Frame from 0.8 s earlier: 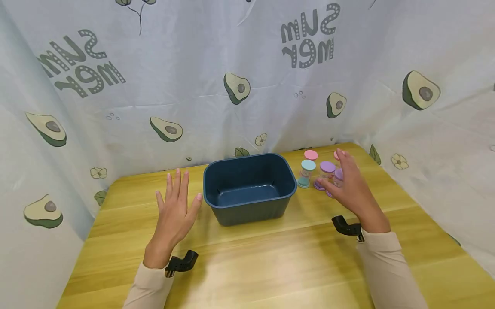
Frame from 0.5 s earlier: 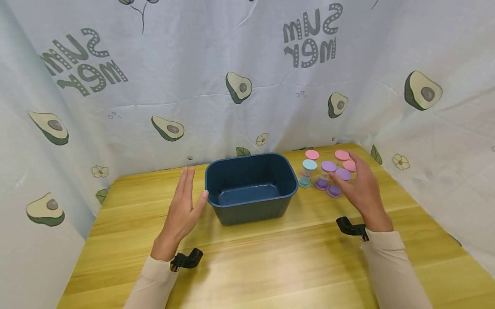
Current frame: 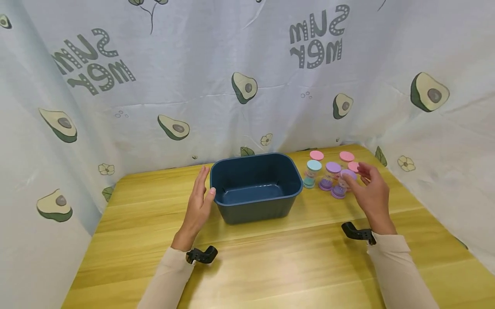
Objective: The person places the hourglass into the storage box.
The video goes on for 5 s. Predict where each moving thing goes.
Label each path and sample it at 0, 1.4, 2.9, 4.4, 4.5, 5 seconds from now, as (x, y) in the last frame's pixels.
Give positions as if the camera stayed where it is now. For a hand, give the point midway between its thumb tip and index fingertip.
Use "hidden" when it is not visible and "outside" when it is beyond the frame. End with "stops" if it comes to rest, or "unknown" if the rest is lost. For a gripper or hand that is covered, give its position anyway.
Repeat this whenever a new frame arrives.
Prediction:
purple hourglass: (343, 184) (342, 184) (342, 176) (316, 156) (313, 156) (285, 161)
right hand: (363, 169) (358, 179) (357, 169) (330, 147) (326, 146) (295, 150)

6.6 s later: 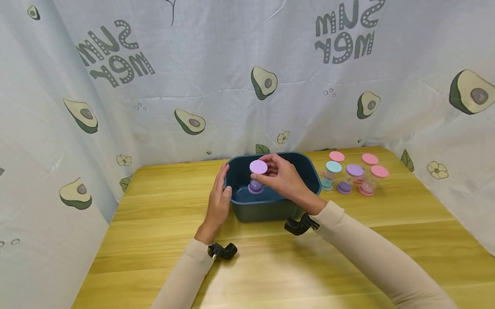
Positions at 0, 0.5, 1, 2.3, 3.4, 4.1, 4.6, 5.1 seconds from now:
purple hourglass: (257, 178) (253, 179) (250, 184) (247, 193) (250, 195) stops
right hand: (265, 170) (261, 173) (257, 179) (253, 194) (257, 197) (257, 198) (255, 196) (258, 186)

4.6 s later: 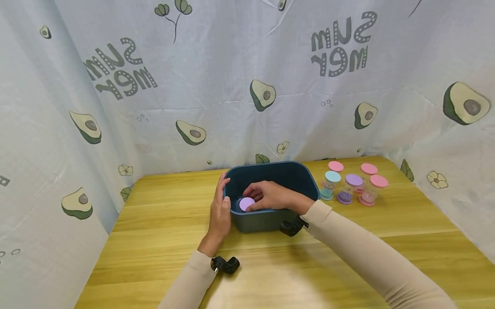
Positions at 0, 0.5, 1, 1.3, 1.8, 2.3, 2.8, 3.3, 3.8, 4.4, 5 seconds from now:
right hand: (254, 204) (257, 195) (268, 191) (278, 187) (291, 182) (306, 177) (321, 173) (331, 171) (339, 171) (345, 173) (345, 173)

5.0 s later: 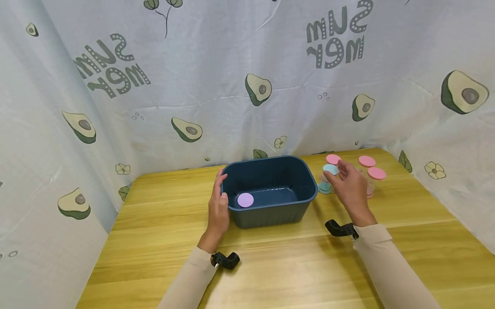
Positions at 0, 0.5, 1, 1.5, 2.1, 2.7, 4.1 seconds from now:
light blue hourglass: (327, 179) (327, 179) (327, 179) (326, 178) (324, 178) (323, 180) (329, 169)

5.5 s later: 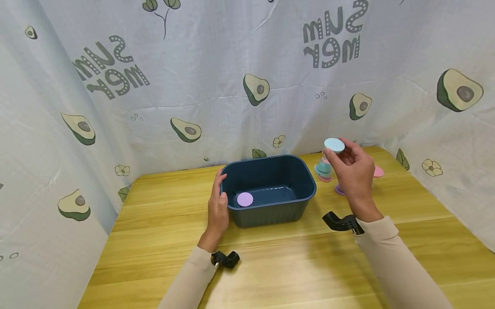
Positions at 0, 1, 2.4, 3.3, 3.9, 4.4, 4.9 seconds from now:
light blue hourglass: (329, 158) (311, 160) (282, 174) (270, 183) (267, 188) (267, 191) (268, 195)
right hand: (343, 146) (326, 148) (293, 162) (276, 174) (273, 181) (273, 185) (274, 194)

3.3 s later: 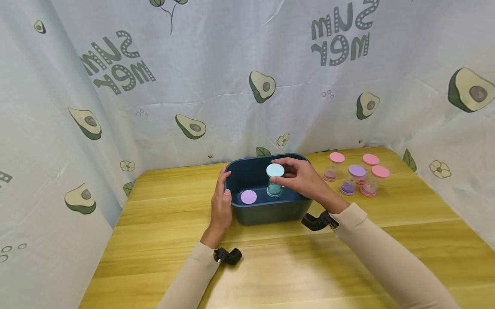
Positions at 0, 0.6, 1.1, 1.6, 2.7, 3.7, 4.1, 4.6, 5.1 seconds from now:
light blue hourglass: (275, 181) (272, 186) (272, 189) (272, 193) stops
right hand: (281, 172) (278, 180) (278, 184) (279, 192) (279, 197) (282, 185) (296, 178) (314, 173) (335, 165)

